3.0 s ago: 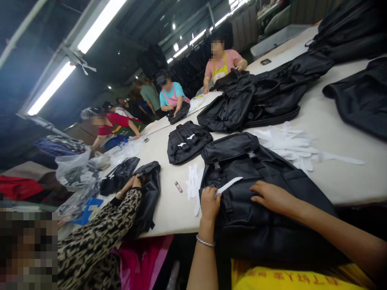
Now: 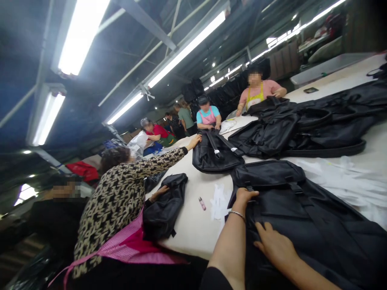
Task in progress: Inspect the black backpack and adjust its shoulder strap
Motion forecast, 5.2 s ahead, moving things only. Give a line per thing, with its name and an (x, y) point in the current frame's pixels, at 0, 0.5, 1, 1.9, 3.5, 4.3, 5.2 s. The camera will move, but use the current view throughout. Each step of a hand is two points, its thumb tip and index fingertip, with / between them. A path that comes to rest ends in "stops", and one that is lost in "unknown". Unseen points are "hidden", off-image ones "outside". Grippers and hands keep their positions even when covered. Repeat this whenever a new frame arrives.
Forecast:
black backpack: (293, 222) (311, 236) (313, 245) (304, 240) (310, 242) (282, 219) (271, 202)
white paper strip: (225, 211) (225, 211) (225, 211) (219, 196) hidden hidden hidden
right hand: (261, 240)/(257, 228) (269, 230)/(262, 230) unknown

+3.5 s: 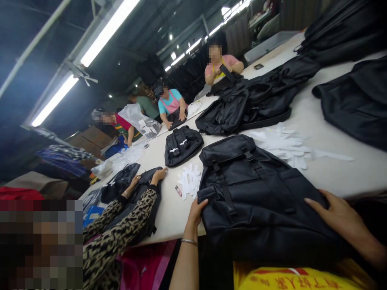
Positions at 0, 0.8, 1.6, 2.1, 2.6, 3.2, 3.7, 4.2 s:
black backpack: (260, 197) (233, 194) (226, 179) (256, 190) (281, 198) (265, 201) (250, 203) (252, 209)
left hand: (208, 201)/(207, 197) (237, 137)/(232, 133) (218, 133)/(215, 137) unknown
right hand: (310, 200)/(316, 194) (261, 186)/(254, 186) (260, 149)/(257, 146) unknown

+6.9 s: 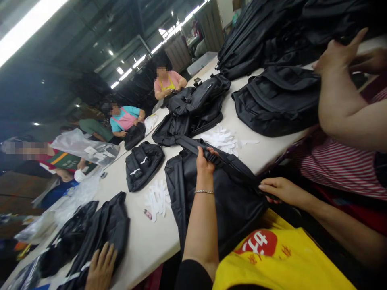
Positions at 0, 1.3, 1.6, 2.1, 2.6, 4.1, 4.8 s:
black backpack: (218, 201) (211, 206) (212, 200) (206, 194) (206, 197) (205, 201) (209, 194)
left hand: (199, 148)/(208, 150) (190, 148)/(202, 151) (196, 161)/(206, 165) (186, 246)/(184, 249) (151, 194)/(157, 195) (161, 178)/(164, 177) (158, 180)/(161, 179)
right hand: (258, 187)/(264, 195) (219, 178)/(225, 183) (225, 176)/(228, 177) (213, 218)/(202, 212) (181, 233)/(184, 231) (186, 216)/(192, 216) (190, 215)/(198, 216)

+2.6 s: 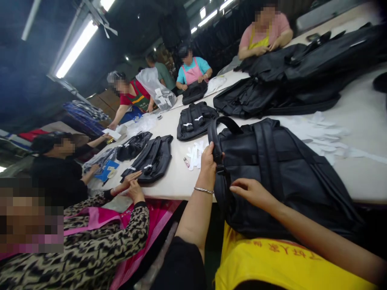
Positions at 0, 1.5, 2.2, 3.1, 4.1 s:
black backpack: (278, 177) (280, 179) (283, 176) (285, 182) (283, 182)
left hand: (213, 143)/(215, 147) (240, 131)/(240, 133) (235, 132)/(234, 133) (233, 133)/(234, 136) (228, 155)/(243, 161)
right hand: (231, 189)/(231, 190) (240, 180)/(243, 183) (242, 181)/(246, 187) (238, 172)/(234, 170) (239, 176)/(236, 174)

